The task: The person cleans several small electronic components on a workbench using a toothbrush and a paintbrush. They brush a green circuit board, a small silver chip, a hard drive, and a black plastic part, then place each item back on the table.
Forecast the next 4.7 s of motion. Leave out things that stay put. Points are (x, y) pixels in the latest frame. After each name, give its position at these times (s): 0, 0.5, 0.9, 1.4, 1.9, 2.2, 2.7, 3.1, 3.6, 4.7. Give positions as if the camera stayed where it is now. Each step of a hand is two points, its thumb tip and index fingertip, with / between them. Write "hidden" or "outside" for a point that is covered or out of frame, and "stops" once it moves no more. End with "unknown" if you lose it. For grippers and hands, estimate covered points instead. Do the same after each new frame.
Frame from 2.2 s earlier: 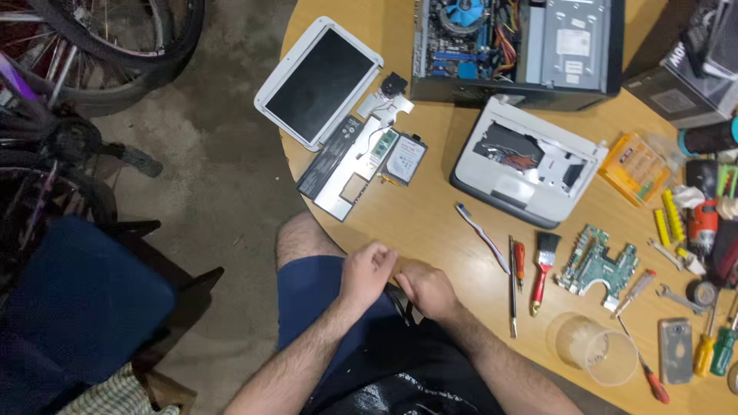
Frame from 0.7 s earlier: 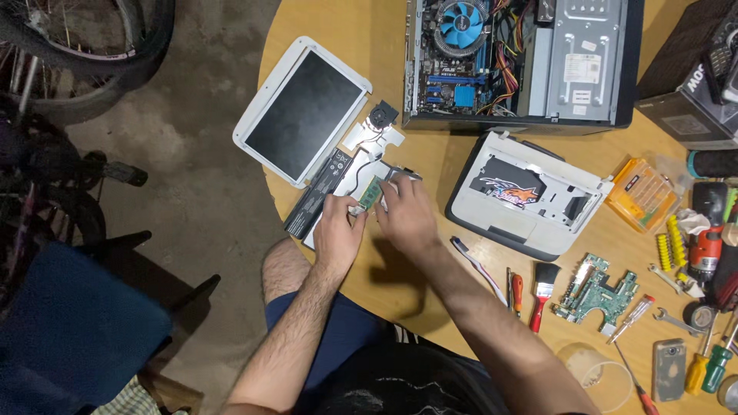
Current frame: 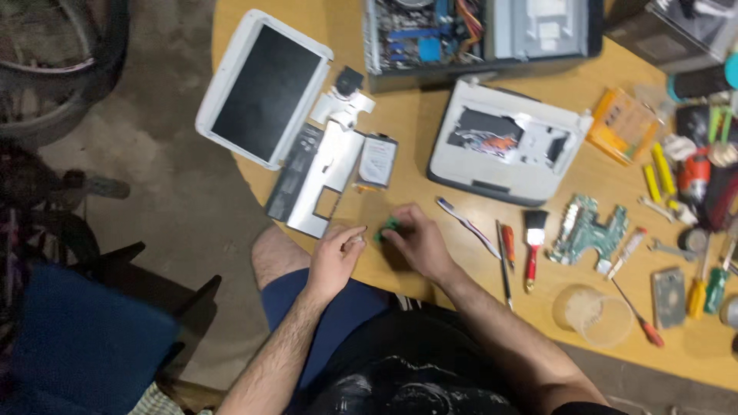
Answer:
green RAM circuit board: (386, 229) (440, 262) (457, 272) (463, 278) (455, 286) (482, 319) (500, 339) (495, 343) (500, 350) (499, 351)
small silver chip: (381, 221) (413, 246) (415, 249) stops
white and pink toothbrush: (468, 226) (468, 226) (468, 226) (468, 226) (462, 233) (491, 295) (502, 347) (499, 356) (501, 355) (503, 365)
left hand: (360, 240)/(363, 228) (414, 253)/(413, 242) (445, 278)/(447, 258) (445, 279)/(452, 279) (453, 285)/(454, 271) (481, 323)/(481, 294) (497, 337)/(497, 319) (491, 339)/(487, 322) (493, 345)/(491, 329) (490, 346)/(490, 331)
right hand: (380, 235)/(389, 218) (442, 265)/(450, 253) (457, 290)/(467, 288) (513, 294)/(509, 286) (483, 260)/(481, 247) (488, 324)/(494, 313) (517, 373)/(526, 341) (514, 381)/(515, 362) (516, 378)/(518, 363) (518, 389)/(520, 376)

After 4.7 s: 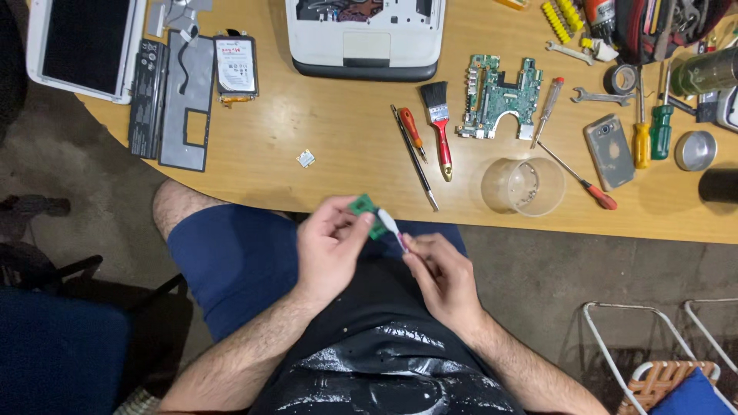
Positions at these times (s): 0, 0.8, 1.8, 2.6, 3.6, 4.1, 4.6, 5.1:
green RAM circuit board: (369, 216) (364, 211) (358, 206) (369, 215) (364, 214) (358, 208) (354, 207) (361, 211)
white and pink toothbrush: (402, 244) (398, 237) (393, 234) (403, 218) (395, 240) (397, 235) (400, 229) (394, 235)
left hand: (367, 218)/(365, 202) (364, 212)/(364, 199) (355, 207)/(352, 187) (367, 216)/(364, 196) (364, 213)/(361, 197) (358, 208)/(356, 189) (354, 205)/(349, 189) (362, 210)/(358, 194)
right hand: (406, 255)/(402, 239) (402, 247)/(397, 235) (395, 244)/(391, 231) (405, 231)/(404, 221) (398, 252)/(395, 238) (402, 247)/(396, 233) (406, 242)/(400, 230) (398, 247)/(393, 236)

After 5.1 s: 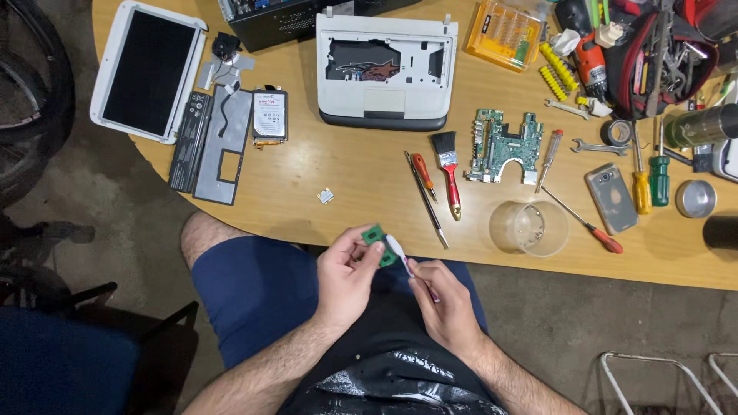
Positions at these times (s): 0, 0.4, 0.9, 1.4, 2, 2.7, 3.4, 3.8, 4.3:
green RAM circuit board: (379, 246) (394, 257) (380, 247) (386, 250) (379, 249) (393, 256) (383, 244) (385, 248) (386, 251)
white and pink toothbrush: (409, 270) (410, 265) (410, 275) (414, 274) (425, 258) (429, 262) (416, 262) (406, 259) (407, 262)
left hand: (381, 245)/(378, 230) (395, 255)/(396, 245) (380, 247)/(378, 231) (386, 248)/(385, 234) (377, 251)/(374, 238) (395, 255)/(396, 245) (380, 245)/(379, 230) (383, 250)/(383, 234) (382, 250)/(383, 234)
right hand: (413, 281)/(409, 270) (414, 277)/(412, 268) (413, 286)/(411, 279) (418, 285)/(414, 274) (427, 268)/(429, 248) (398, 273)/(400, 253) (418, 274)/(414, 253) (408, 267)/(404, 257) (406, 268)/(404, 262)

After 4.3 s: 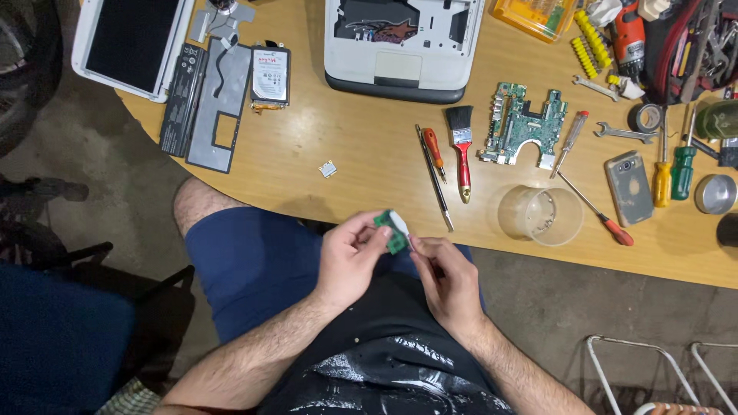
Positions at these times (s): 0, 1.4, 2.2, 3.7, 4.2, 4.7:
green RAM circuit board: (391, 232) (374, 216) (393, 232) (381, 220) (373, 214) (360, 208)
left hand: (386, 231)/(389, 214) (369, 215)/(371, 201) (389, 233)/(392, 216) (374, 220)/(376, 203) (365, 215)/(367, 196) (354, 209)/(353, 192)

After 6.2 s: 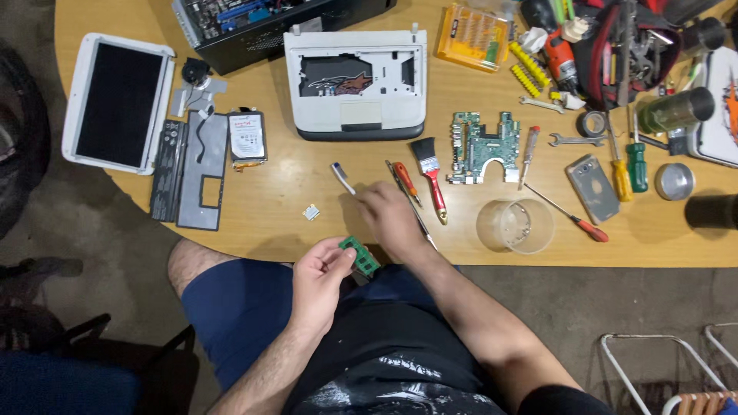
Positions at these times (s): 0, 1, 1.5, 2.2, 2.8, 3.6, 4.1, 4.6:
green RAM circuit board: (360, 256) (438, 236) (472, 202) (473, 192) (464, 193) stops
small silver chip: (310, 212) (310, 212) (310, 212) (310, 212) (310, 212) (325, 220) (360, 266) (379, 271)
white and pink toothbrush: (357, 197) (357, 199) (357, 199) (357, 199) (357, 199) (355, 208) (388, 282) (407, 288)
clear plastic cup: (515, 225) (515, 225) (515, 225) (536, 216) (528, 217) stops
left hand: (352, 252)/(351, 241) (425, 240)/(430, 237) (457, 221)/(453, 201) (472, 233)/(455, 191) (346, 231)/(342, 229) (321, 223)/(318, 211) (360, 273)/(356, 257) (379, 274)/(379, 266)
right hand: (357, 204)/(358, 201) (442, 239)/(446, 225) (481, 210)/(486, 200) (472, 201)/(484, 192) (414, 248)/(416, 232) (364, 228)/(358, 213) (385, 292)/(379, 262) (406, 299)/(403, 277)

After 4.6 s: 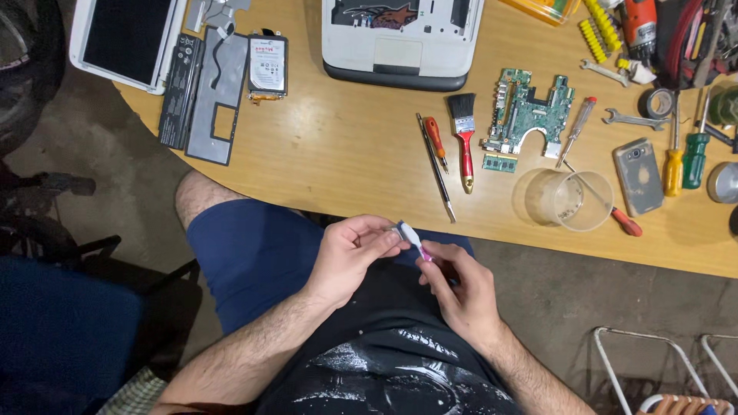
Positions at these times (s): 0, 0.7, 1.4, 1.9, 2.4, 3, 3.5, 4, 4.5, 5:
right hand: (423, 266)/(423, 242) (425, 268)/(422, 257) (419, 263)/(419, 249) (417, 261)/(418, 249) (428, 261)/(430, 256) (424, 261)/(419, 245) (423, 259)/(420, 246) (421, 261)/(421, 250) (423, 261)/(420, 247) (424, 252)/(421, 239)

